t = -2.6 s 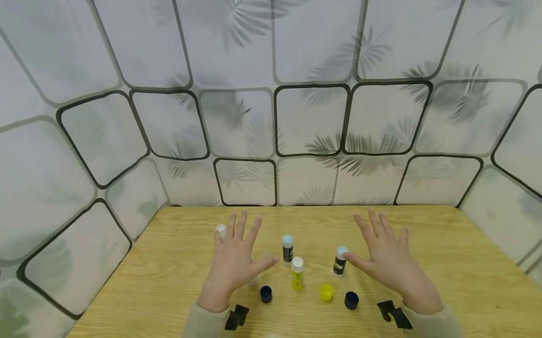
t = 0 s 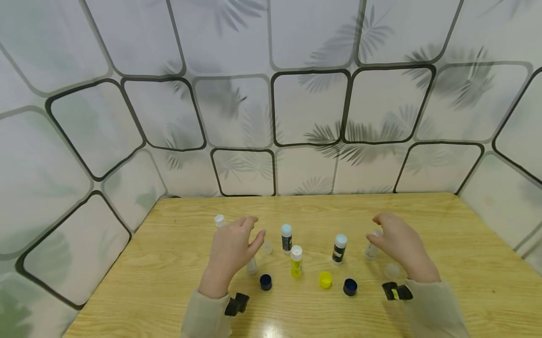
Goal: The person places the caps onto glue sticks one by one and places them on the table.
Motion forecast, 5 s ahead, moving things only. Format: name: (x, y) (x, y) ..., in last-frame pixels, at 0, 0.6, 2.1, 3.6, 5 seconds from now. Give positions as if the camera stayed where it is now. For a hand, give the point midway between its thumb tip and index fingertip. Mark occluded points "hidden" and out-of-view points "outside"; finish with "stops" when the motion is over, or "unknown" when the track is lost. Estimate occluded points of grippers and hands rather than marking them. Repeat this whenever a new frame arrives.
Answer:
white glue stick: (373, 246) (373, 246) (372, 246) (361, 222) (327, 224)
left hand: (262, 225) (262, 226) (261, 228) (261, 227) (280, 227)
right hand: (369, 228) (371, 233) (372, 240) (370, 219) (341, 221)

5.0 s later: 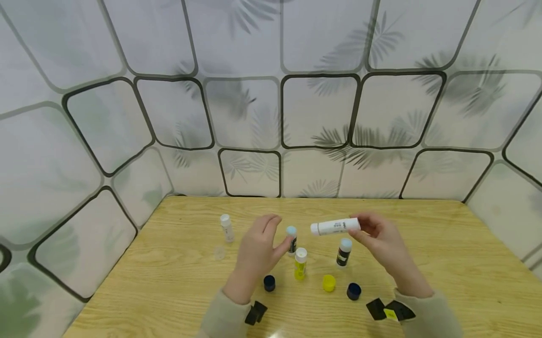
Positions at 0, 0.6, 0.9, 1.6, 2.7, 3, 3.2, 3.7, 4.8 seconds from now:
white glue stick: (335, 226) (321, 237) (316, 242) (312, 247) (310, 247) (303, 241) (298, 236) (294, 234) (292, 234)
left hand: (286, 228) (308, 242) (311, 246) (311, 250) (308, 249) (301, 243) (296, 239) (291, 236) (290, 236)
right hand: (348, 224) (331, 232) (326, 236) (322, 240) (326, 237) (336, 233) (347, 231) (368, 232) (393, 268)

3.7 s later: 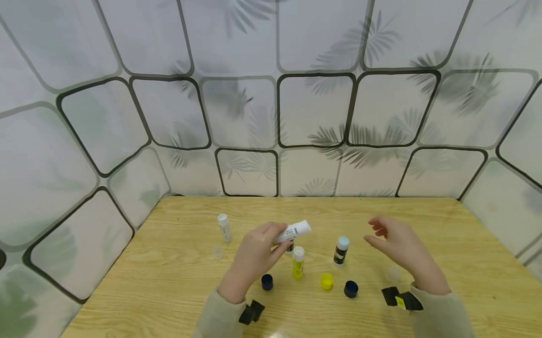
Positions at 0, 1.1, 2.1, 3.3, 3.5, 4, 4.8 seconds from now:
translucent glue stick cap: (393, 275) (392, 271) hidden (376, 223) (372, 219) (360, 216) (330, 231)
right hand: (364, 230) (389, 266) (385, 256) (374, 220) (371, 216) (359, 212) (329, 226)

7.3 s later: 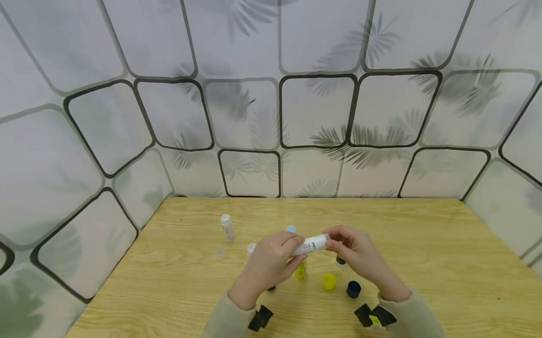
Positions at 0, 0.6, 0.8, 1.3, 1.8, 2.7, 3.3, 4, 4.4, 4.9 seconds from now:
white glue stick: (307, 245) (308, 245) (308, 245) (311, 244) (351, 222) (376, 228) (375, 238) stops
translucent glue stick cap: (325, 240) (325, 239) (326, 239) (329, 236) (370, 213) (384, 218) (379, 226) stops
right hand: (323, 237) (323, 236) (324, 236) (326, 234) (364, 211) (379, 215) (375, 224) stops

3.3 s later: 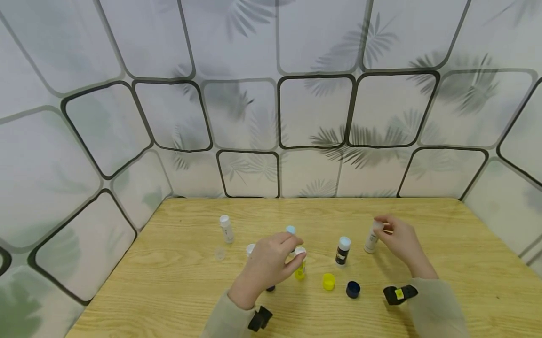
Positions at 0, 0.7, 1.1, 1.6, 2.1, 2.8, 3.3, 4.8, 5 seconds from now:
dark blue glue stick: (343, 252) (343, 252) (343, 252) (343, 252) (343, 252) (343, 252) (343, 251) (318, 244) (316, 246)
right hand: (374, 224) (373, 223) (372, 223) (372, 222) (367, 217) (343, 232) (338, 243) (331, 237) (327, 240)

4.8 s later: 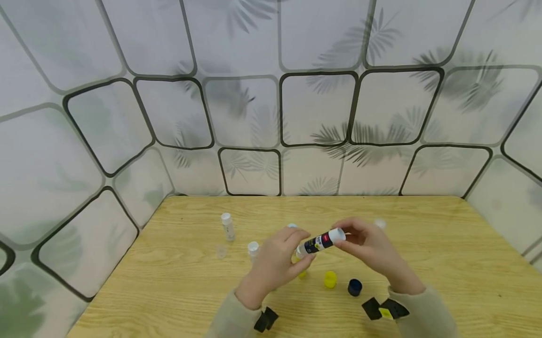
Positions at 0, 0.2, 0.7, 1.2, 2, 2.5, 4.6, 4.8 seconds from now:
dark blue glue stick: (321, 242) (318, 244) (314, 248) (313, 248) (312, 249) (310, 247) hidden (305, 243)
right hand: (333, 235) (329, 239) (325, 242) (326, 242) (326, 243) (327, 246) (349, 282) (345, 278)

